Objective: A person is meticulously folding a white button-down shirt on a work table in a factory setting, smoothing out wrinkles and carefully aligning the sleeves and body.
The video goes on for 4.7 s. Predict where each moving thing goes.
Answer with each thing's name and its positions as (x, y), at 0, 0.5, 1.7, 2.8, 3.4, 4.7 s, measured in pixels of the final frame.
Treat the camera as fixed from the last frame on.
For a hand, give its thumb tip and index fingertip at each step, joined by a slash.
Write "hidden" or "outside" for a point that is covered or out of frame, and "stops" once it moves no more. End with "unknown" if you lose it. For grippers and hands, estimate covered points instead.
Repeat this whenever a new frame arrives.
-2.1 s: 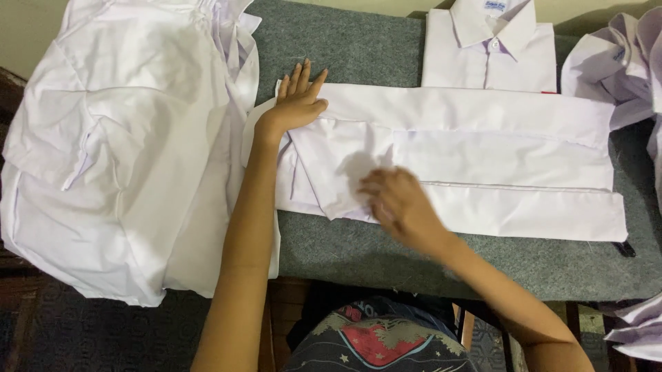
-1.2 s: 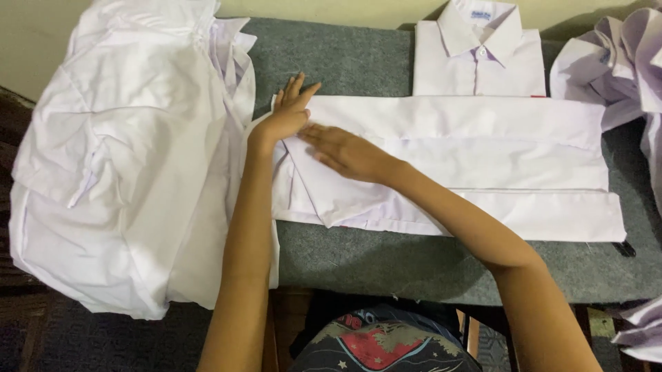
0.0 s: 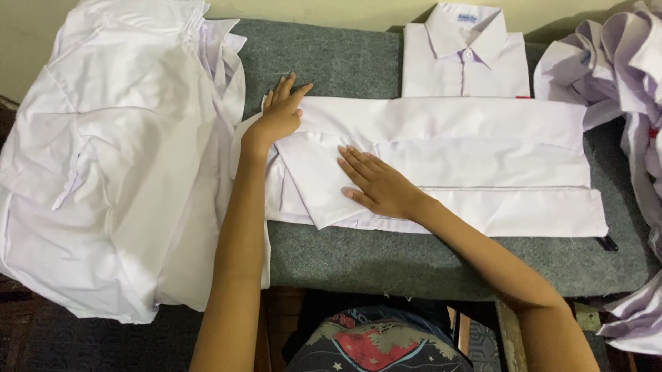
left hand: (298, 112)/(311, 86) (299, 112)/(310, 87) (294, 75)/(321, 113) (317, 108)/(312, 96) (311, 105)/(309, 95) (314, 102)/(298, 111)
right hand: (346, 196)/(337, 161) (345, 224)/(343, 199) (342, 100)/(341, 95) (364, 119)/(366, 105) (363, 115)/(364, 105) (337, 137)/(331, 120)

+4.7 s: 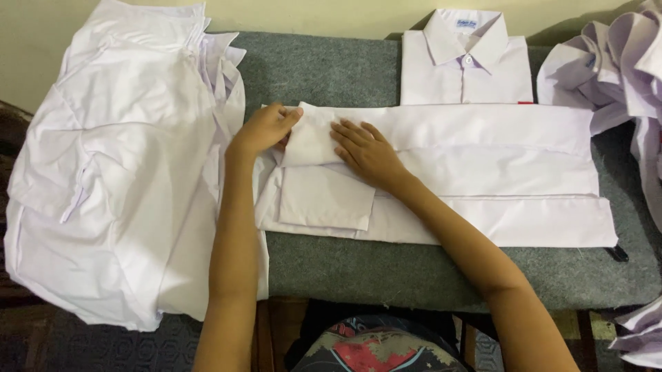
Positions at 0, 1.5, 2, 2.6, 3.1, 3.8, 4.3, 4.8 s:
left hand: (311, 114)/(297, 122) (337, 148)/(329, 120) (331, 143)/(324, 114) (357, 167)/(363, 134) (339, 152)/(373, 133) (324, 151)/(350, 135) (322, 141)/(302, 109) (315, 134)/(296, 105)
right hand: (335, 148)/(330, 131) (346, 111)/(329, 91) (358, 142)/(353, 117) (461, 155)/(452, 132) (563, 154)/(562, 131) (581, 161)/(562, 133) (576, 159)/(561, 137) (577, 163)/(566, 137)

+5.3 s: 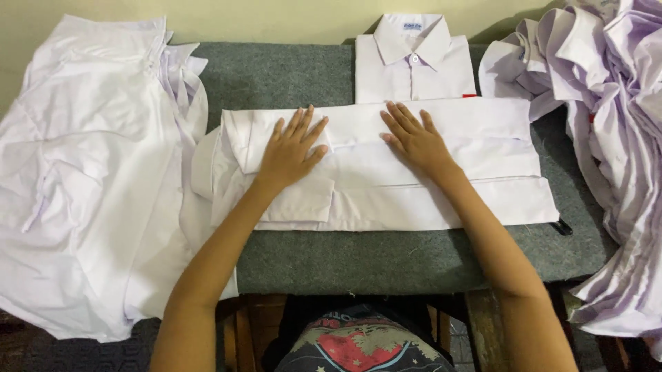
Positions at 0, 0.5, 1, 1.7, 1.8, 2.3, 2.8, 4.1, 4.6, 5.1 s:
left hand: (326, 149)/(328, 120) (327, 146)/(312, 111) (294, 136)/(286, 111) (319, 132)/(320, 109) (317, 134)/(318, 110) (318, 135)/(320, 110) (319, 136)/(320, 112) (481, 113)/(499, 93) (488, 116)/(499, 103) (490, 113)/(500, 113)
right hand: (385, 138)/(382, 113) (484, 121)/(485, 102) (487, 123)/(491, 102) (487, 123)/(490, 104) (486, 123)/(490, 104) (418, 167)/(412, 141) (447, 200)/(443, 173) (511, 219)/(533, 233) (501, 217)/(540, 221) (511, 211)/(557, 213)

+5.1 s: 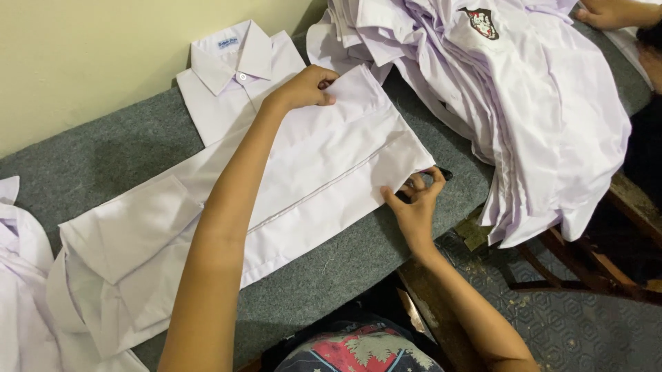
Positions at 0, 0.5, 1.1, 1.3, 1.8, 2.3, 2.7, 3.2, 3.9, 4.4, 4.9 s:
white button-down shirt: (257, 207) (251, 209) (229, 215) (228, 215) (226, 214) (221, 214) (221, 214) (222, 214) (220, 215) stops
left hand: (330, 101)/(338, 98) (341, 102)/(337, 98) (293, 99)/(311, 97) (283, 103)/(298, 105) (275, 104)/(291, 102) (295, 119)/(295, 104) (294, 119)/(298, 104) (293, 120)/(297, 105) (313, 152)/(300, 108) (309, 156)/(299, 107) (306, 143)/(296, 105)
right hand: (385, 188)/(422, 171) (380, 185)/(382, 175) (386, 203)/(364, 183) (369, 202)/(354, 192) (354, 212)/(329, 197) (360, 211)/(331, 198) (353, 217)/(330, 198) (342, 221)/(325, 200) (326, 164)/(327, 150) (326, 172)/(328, 162) (308, 177)/(302, 157)

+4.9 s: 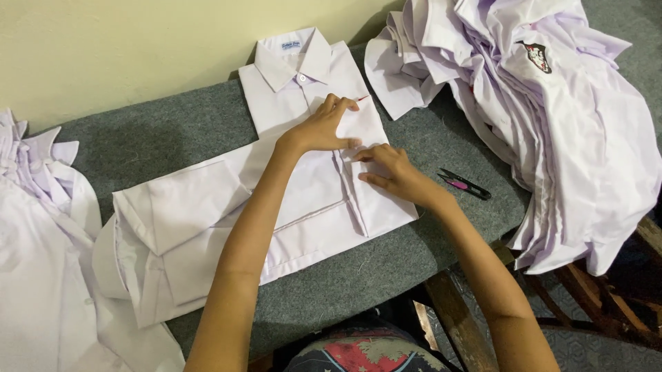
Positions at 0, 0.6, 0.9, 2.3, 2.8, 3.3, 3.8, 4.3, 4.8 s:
left hand: (360, 148)/(354, 111) (343, 119)/(345, 107) (344, 120)/(345, 106) (381, 139)/(388, 115) (384, 157)/(388, 115) (385, 159)/(389, 116) (396, 149)/(399, 140) (396, 155)/(404, 141) (396, 156)/(406, 141)
right hand: (360, 180)/(356, 160) (385, 154)/(392, 148) (382, 154)/(392, 149) (366, 242)/(354, 207) (359, 203)/(365, 173) (356, 238)/(352, 201) (402, 182)/(401, 175) (392, 168)/(398, 172) (410, 182)/(405, 179)

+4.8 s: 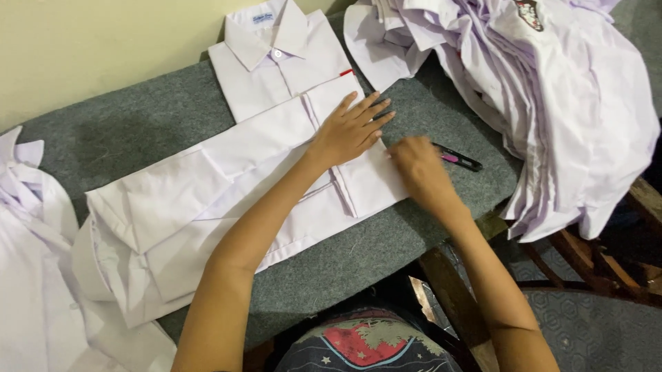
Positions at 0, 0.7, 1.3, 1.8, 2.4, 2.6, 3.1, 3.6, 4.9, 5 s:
white button-down shirt: (248, 197) (248, 197) (249, 196) (247, 198) (246, 198) (246, 199) (247, 195) (248, 199) (229, 210) (220, 209)
left hand: (383, 132)/(392, 116) (380, 133)/(393, 112) (363, 110)/(365, 80) (362, 109)/(359, 77) (351, 91)/(355, 70) (353, 94)/(360, 73) (359, 110)/(363, 80) (359, 111)/(360, 82) (285, 78)/(320, 97) (256, 90)/(292, 93)
right hand: (398, 159)/(393, 157) (375, 309)/(374, 298) (354, 206)/(344, 170) (351, 240)/(340, 212) (370, 212)/(357, 203) (370, 156)/(357, 131) (355, 156)/(363, 120) (373, 200)/(379, 163) (356, 215)/(358, 205) (341, 222)/(339, 211)

